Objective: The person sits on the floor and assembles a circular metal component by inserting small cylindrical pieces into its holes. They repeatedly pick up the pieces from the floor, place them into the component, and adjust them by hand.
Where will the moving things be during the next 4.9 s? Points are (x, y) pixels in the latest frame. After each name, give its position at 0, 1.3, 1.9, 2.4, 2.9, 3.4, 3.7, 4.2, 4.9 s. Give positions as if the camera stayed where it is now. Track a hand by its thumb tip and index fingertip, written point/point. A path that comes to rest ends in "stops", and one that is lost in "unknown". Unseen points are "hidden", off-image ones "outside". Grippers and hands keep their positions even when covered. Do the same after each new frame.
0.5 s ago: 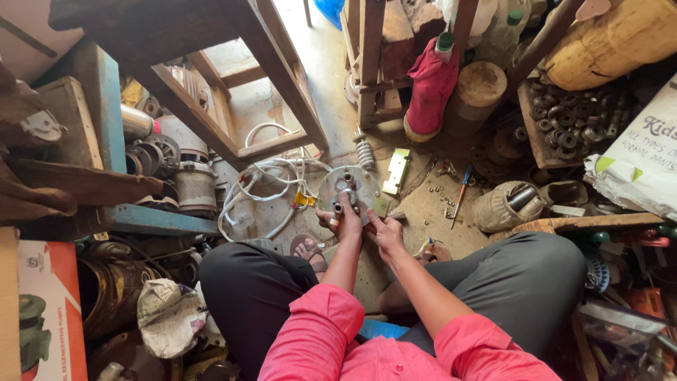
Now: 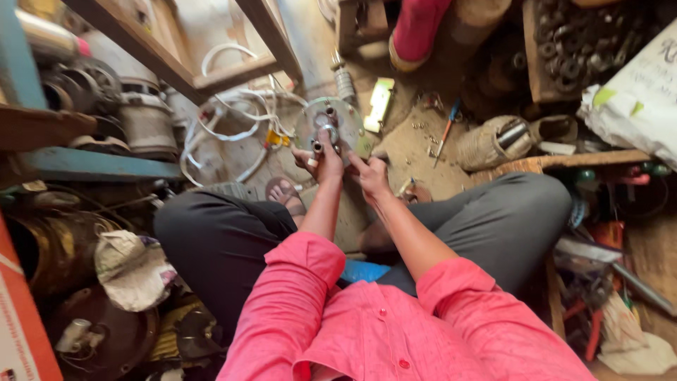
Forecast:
round metal flange assembly with pipes: (329, 127) (345, 141) (319, 151) (331, 153) (323, 151) (318, 147) (318, 140) (319, 139) (315, 131)
yellow-green metal bracket plate: (379, 104) (379, 104) (379, 104) (379, 104) (379, 104) (379, 104) (379, 104) (374, 102) (358, 113)
left hand: (324, 126)/(289, 145) (335, 127)/(289, 144) (350, 184)/(316, 186) (290, 167)/(298, 165) (312, 174)/(314, 179) (316, 171)/(314, 175) (319, 165)/(322, 167) (321, 163)/(325, 167) (332, 148)/(336, 151)
right hand: (348, 147)/(346, 157) (355, 137)/(360, 136) unknown

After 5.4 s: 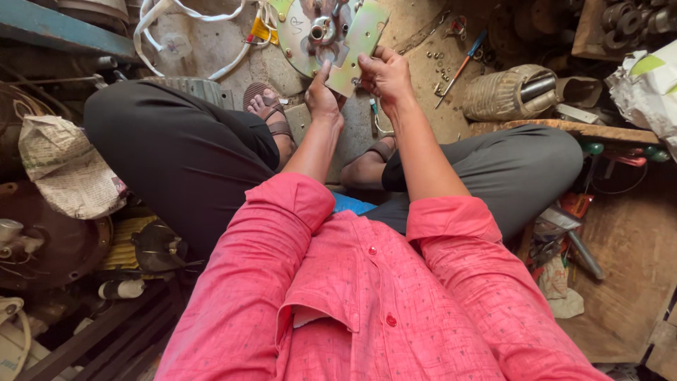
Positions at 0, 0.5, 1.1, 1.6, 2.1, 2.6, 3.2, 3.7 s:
left hand: (324, 54)/(335, 54) (310, 58)/(331, 53) (300, 54)/(326, 56) (305, 54)/(328, 54) (312, 52)/(335, 50) (309, 53)/(335, 50) (307, 57)/(322, 47) (327, 57)/(326, 61)
right hand: (357, 51)/(357, 48) (356, 57)/(358, 58) (360, 54)/(363, 57) (359, 52)/(364, 50) (360, 53)/(365, 49) (361, 50)/(364, 44) (361, 45)/(361, 43) (341, 50)/(342, 50)

